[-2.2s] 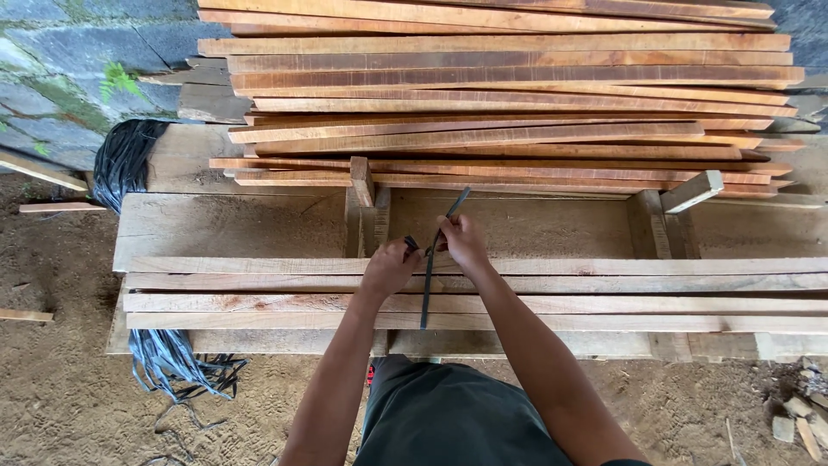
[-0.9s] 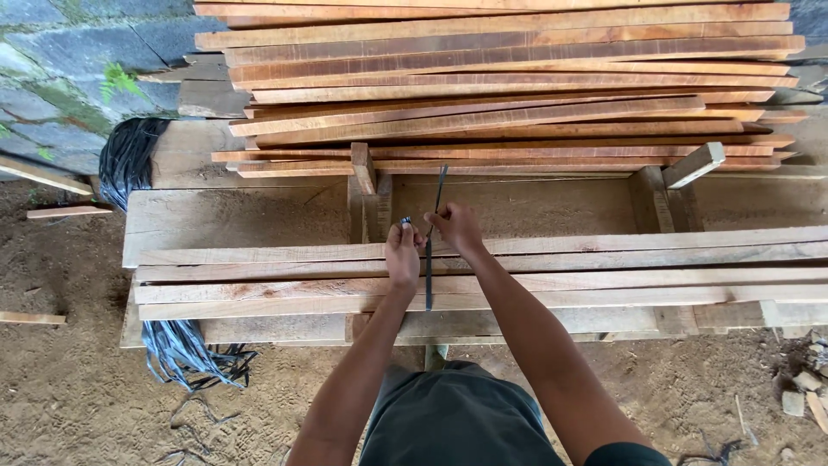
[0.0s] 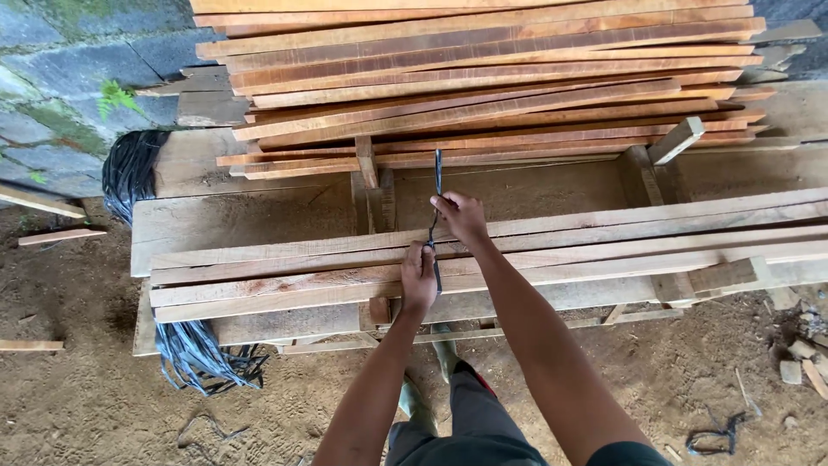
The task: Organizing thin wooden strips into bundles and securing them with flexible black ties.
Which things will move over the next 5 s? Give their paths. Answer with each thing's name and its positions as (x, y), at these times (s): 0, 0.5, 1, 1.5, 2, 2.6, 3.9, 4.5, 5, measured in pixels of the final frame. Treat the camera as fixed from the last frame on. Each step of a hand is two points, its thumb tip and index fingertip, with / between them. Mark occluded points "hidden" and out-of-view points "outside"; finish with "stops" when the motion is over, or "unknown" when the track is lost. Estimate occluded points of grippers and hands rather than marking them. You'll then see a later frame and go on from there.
black flexible tie: (431, 241) (435, 245) (438, 240) (439, 244) (437, 242) (435, 254) stops
left hand: (426, 247)/(435, 252) (424, 242)/(435, 249) (427, 224)/(439, 233) (432, 232)/(437, 241) (428, 232)/(440, 242) (420, 232)/(422, 238) (423, 230)/(431, 238) (419, 237)/(422, 254) (422, 233)/(417, 238)
right hand: (433, 204)/(438, 207) (420, 206)/(431, 223) (431, 188)/(432, 199) (434, 186)/(434, 195) (418, 195)/(421, 205) (427, 193)/(428, 206) (428, 192)/(426, 206) (419, 202)/(422, 214) (420, 200)/(420, 212)

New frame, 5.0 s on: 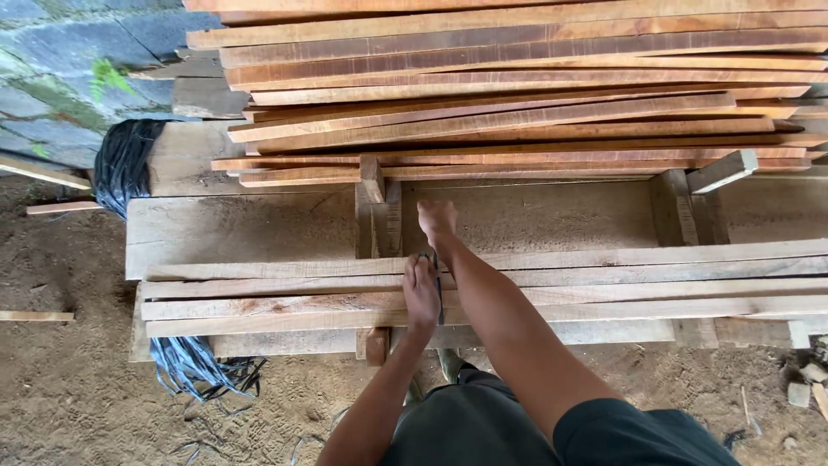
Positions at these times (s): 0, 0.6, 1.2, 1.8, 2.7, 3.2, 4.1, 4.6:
black flexible tie: (436, 269) (438, 274) (439, 272) (440, 286) (435, 278) (435, 276) (435, 291) (440, 285)
bundle of pale wooden strips: (492, 289) (503, 292) (495, 283) (502, 304) (490, 287) (504, 299) stops
left hand: (422, 259)/(417, 260) (427, 267)/(427, 283) (429, 264)/(437, 278) (423, 277)/(424, 293) (415, 268)/(422, 286) (427, 261)/(429, 273) (412, 228)/(418, 244) (427, 256)/(422, 277)
right hand: (424, 206)/(424, 220) (431, 202)/(432, 220) (424, 210)/(426, 223) (429, 211)/(429, 228) (422, 213)/(423, 229) (452, 215)/(452, 229) (442, 283)/(435, 279) (444, 279)/(435, 273)

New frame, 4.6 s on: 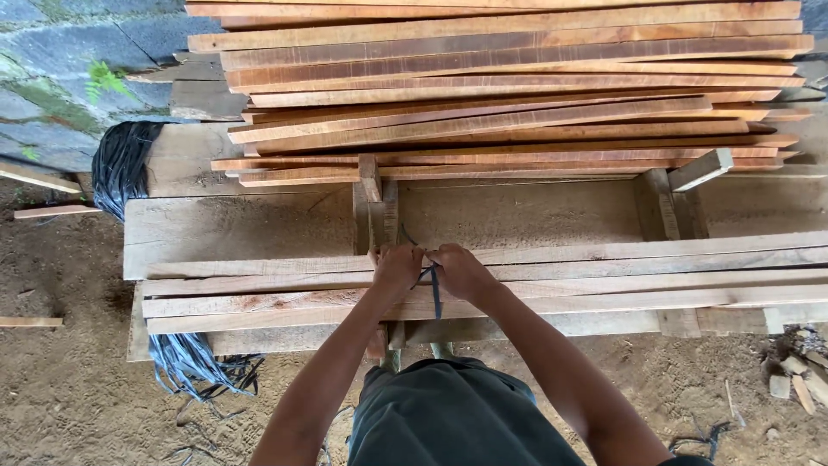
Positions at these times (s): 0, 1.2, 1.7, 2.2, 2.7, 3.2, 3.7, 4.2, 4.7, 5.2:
left hand: (420, 245)/(415, 266) (433, 246)/(430, 235) (428, 253)/(420, 251) (424, 249)/(420, 253) (427, 249)/(421, 253) (420, 252)/(420, 256) (429, 251)/(425, 252) (430, 258)/(421, 243) (427, 259)/(422, 247) (418, 253)/(408, 248)
right hand: (437, 267)/(429, 262) (454, 245)/(450, 258) (413, 228)/(411, 240) (428, 235)/(428, 224) (432, 252)/(428, 238) (430, 255)/(425, 234) (431, 254)/(427, 246) (432, 254)/(426, 249) stops

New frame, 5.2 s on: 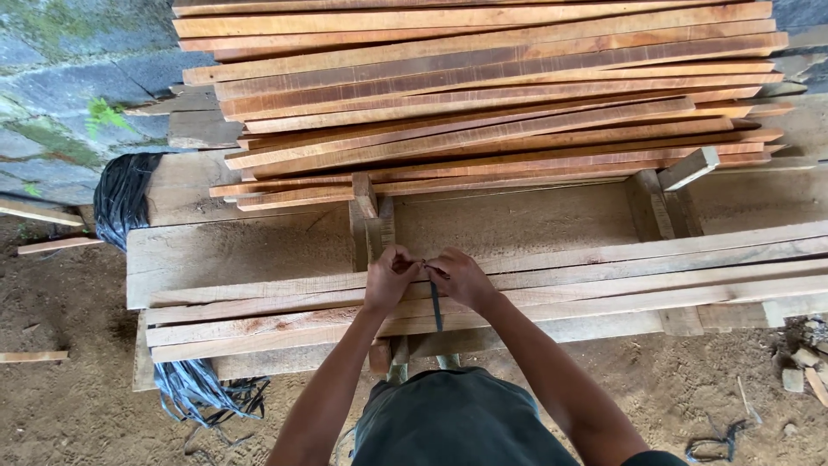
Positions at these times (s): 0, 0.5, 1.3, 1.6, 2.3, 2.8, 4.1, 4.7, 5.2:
left hand: (418, 267)/(408, 263) (425, 271)/(416, 267) (427, 268)/(422, 269) (424, 268)/(421, 268) (421, 269)/(415, 274) (424, 259)/(425, 271) (389, 270)/(392, 265) (351, 262)/(343, 272) (346, 267)/(334, 266)
right hand: (429, 269)/(428, 269) (431, 271)/(441, 273) (427, 271)/(434, 269) (432, 257)/(433, 243) (432, 254)/(436, 248) (430, 244)/(438, 256) (440, 237)/(450, 237) (434, 249)/(458, 273) (441, 258)/(452, 252)

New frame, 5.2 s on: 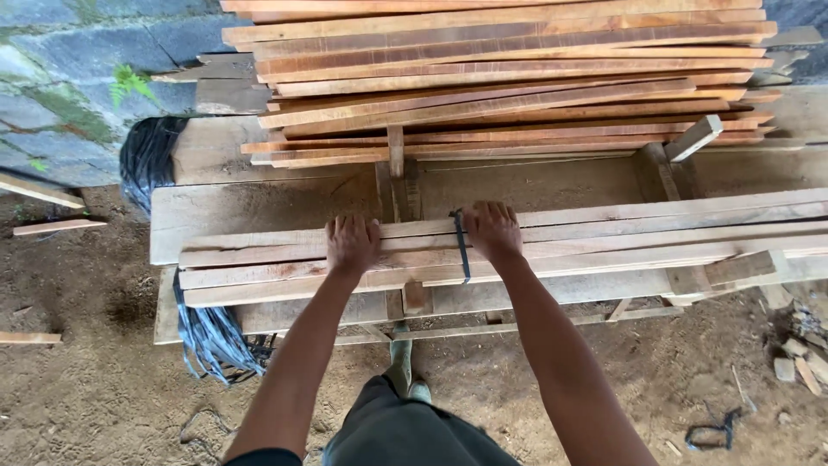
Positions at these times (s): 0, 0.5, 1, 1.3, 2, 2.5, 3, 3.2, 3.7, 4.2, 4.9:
black flexible tie: hidden hidden hidden hidden hidden (159, 283) (266, 295) (328, 324) (445, 336) (528, 304) (604, 163)
bundle of pale wooden strips: (517, 245) (522, 230) (535, 242) stops
left hand: (375, 222)/(361, 223) (370, 272)/(354, 238) (324, 308)/(335, 266) (310, 318)/(317, 278) (189, 308)/(186, 299) (163, 282)/(176, 277) (289, 331)/(293, 328) (345, 348)/(345, 343) (442, 341)/(455, 328) (492, 290)/(504, 284) (494, 130)/(505, 132)
right hand: (467, 212)/(476, 208) (457, 256)/(476, 228) (374, 284)/(392, 260) (394, 272)/(403, 259) (396, 271)/(403, 261) (397, 264)/(404, 255) (321, 316)/(325, 317) (328, 350)/(323, 350) (470, 360)/(464, 368) (560, 333)/(545, 321) (697, 195)/(688, 194)

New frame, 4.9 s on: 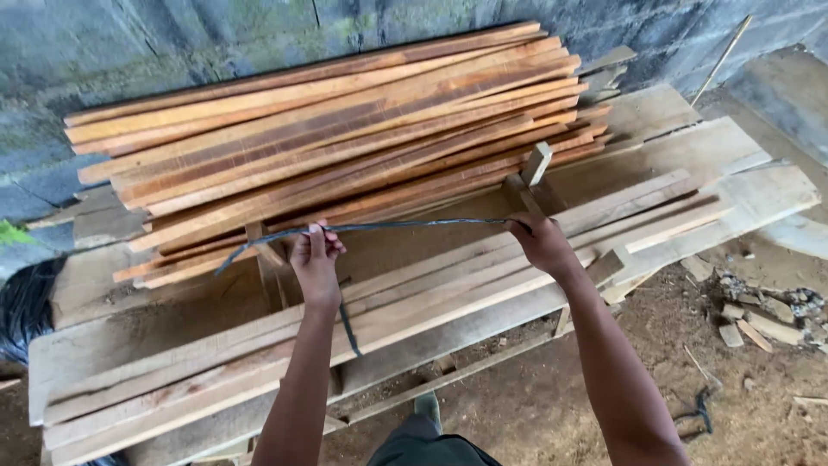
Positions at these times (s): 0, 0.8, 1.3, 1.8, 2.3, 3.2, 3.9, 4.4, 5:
black flexible tie: (420, 224) (445, 218) (501, 198) (523, 205) (503, 219) (501, 217) (561, 199) (555, 197) (554, 208)
left hand: (312, 227)/(326, 224) (431, 217)/(438, 216) (451, 210)/(458, 208) (532, 277)/(498, 237) (518, 290)/(499, 236) (511, 311)/(531, 296) (513, 289)/(509, 277) (501, 309)/(503, 284) (517, 309)/(515, 288)
right hand: (508, 226)/(505, 226) (452, 228)/(444, 216) (535, 194)/(529, 193) (519, 211)/(517, 212) (500, 218)/(499, 224) (506, 220)/(496, 222) (508, 220)/(508, 228) (500, 217)/(501, 223) (502, 216)/(511, 217)

